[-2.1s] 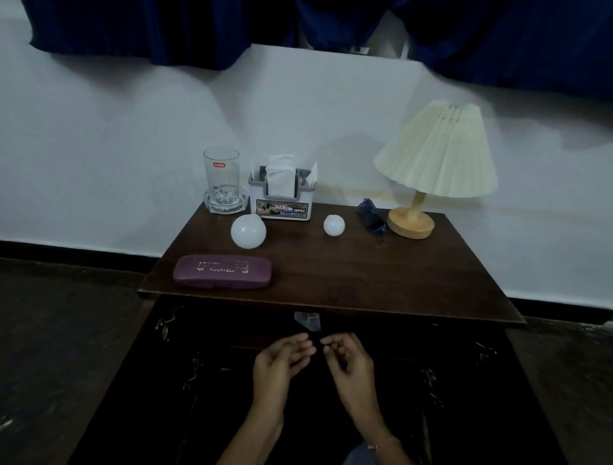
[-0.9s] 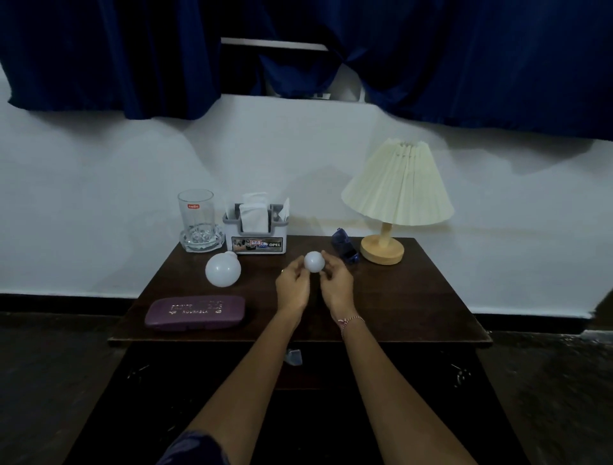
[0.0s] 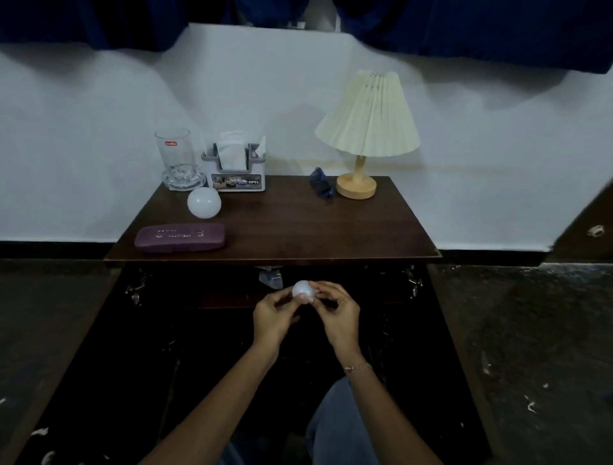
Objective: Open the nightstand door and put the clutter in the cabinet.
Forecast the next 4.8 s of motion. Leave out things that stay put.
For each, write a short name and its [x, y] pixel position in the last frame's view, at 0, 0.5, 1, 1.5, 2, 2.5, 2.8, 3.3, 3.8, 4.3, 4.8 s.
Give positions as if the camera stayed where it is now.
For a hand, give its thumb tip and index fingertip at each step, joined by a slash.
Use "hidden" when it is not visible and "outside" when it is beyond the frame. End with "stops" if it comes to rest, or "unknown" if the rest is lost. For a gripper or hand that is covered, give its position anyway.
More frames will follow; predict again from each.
small white light bulb: [303, 290] [306, 280] stops
large white light bulb: [204, 202] [204, 202] [204, 202] [204, 202] [204, 202] [204, 201] [212, 201] [271, 209] [316, 242] [339, 284] [336, 286]
left hand: [303, 295]/[298, 288] [306, 284]/[307, 283] [298, 289]/[307, 281] [288, 275]/[300, 266] [211, 199]/[216, 187] [185, 196]/[191, 199] [193, 195]/[202, 200] [254, 205]/[255, 203] [321, 244]/[303, 238] [338, 300]/[327, 277] [333, 296]/[328, 282]
right hand: [306, 298]/[307, 284] [312, 293]/[308, 277] [311, 295]/[309, 276] [330, 296]/[329, 279] [319, 271]/[334, 261] [228, 207]/[228, 196] [232, 206]/[225, 197] [293, 222]/[285, 205] [334, 260]/[323, 239] [352, 300]/[352, 283] [341, 300]/[343, 287]

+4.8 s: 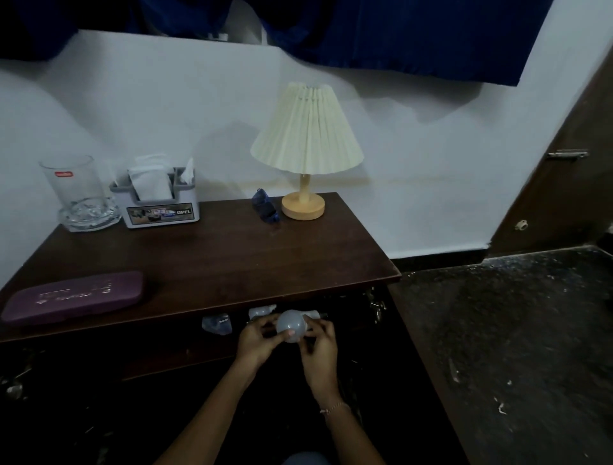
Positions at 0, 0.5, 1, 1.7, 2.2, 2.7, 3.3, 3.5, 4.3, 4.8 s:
large white light bulb: [293, 325] [283, 310] [273, 312] stops
purple glasses case: [74, 298] [74, 298] [74, 298] [74, 298] [155, 278] [200, 264] [197, 265] [194, 265] [194, 261] [182, 260]
left hand: [292, 334]/[285, 317] [284, 310]/[267, 300] [268, 315]/[258, 310] [51, 323]/[11, 269] [136, 299]/[129, 267] [194, 275]/[182, 256] [187, 278]/[162, 262] [187, 278]/[164, 262] [184, 267]/[160, 260] [178, 271]/[150, 256]
right hand: [301, 338]/[302, 322] [298, 327]/[294, 307] [295, 336]/[297, 303] [164, 305]/[150, 293] [179, 290]/[178, 257] [215, 267]/[219, 245] [210, 266]/[219, 251] [214, 262]/[201, 238] [202, 270]/[213, 253] [193, 256]/[206, 246]

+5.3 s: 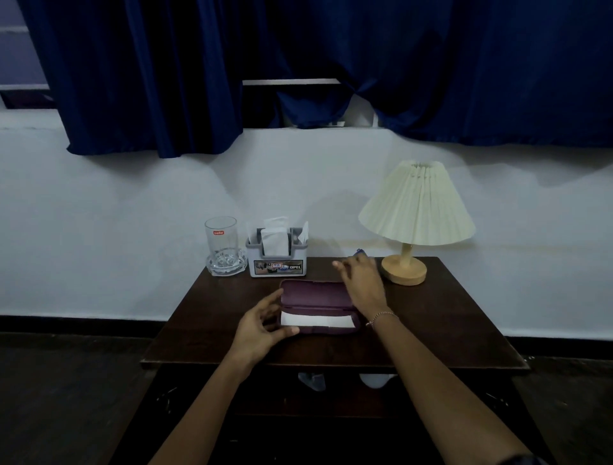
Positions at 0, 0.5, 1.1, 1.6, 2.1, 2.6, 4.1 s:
blue sunglasses: [361, 254] [363, 260] [340, 273] [337, 279] [323, 309] [319, 318] [318, 321]
right hand: [335, 263]/[342, 267] [370, 279]/[362, 271] [362, 297]/[358, 280] [355, 300]/[352, 286] [349, 321]/[336, 306] [341, 320]/[330, 308] [331, 336]/[357, 276]

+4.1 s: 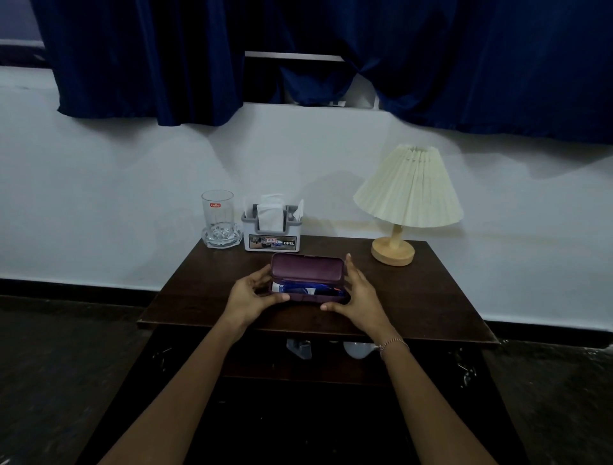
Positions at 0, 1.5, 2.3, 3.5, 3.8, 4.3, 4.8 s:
purple glasses case: [307, 279] [310, 284] [310, 289] [304, 336] [290, 384] [293, 358] [292, 351]
left hand: [288, 300]/[272, 267] [287, 292]/[283, 272] [287, 293]/[283, 279] [276, 343]/[271, 326] [265, 395]/[260, 374] [272, 365]/[269, 349] [251, 358]/[247, 340]
right hand: [320, 308]/[348, 253] [326, 297]/[332, 275] [328, 302]/[334, 283] [327, 349]/[340, 328] [311, 401]/[321, 379] [314, 372]/[314, 353] [332, 381]/[342, 368]

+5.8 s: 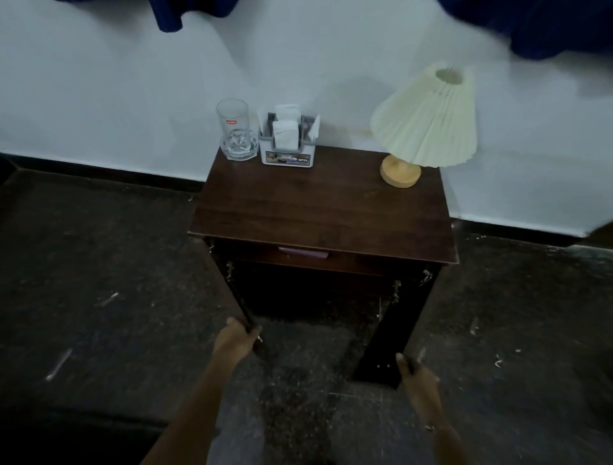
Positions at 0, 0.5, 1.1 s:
dark wooden cabinet door: [233, 292] [257, 273] [250, 263]
dark wooden cabinet door: [402, 326] [384, 287] [383, 280]
left hand: [257, 327]/[237, 330] [308, 300]/[291, 290] [319, 290]/[297, 264]
right hand: [398, 358]/[397, 370] [346, 310]/[343, 306] [339, 282]/[338, 263]

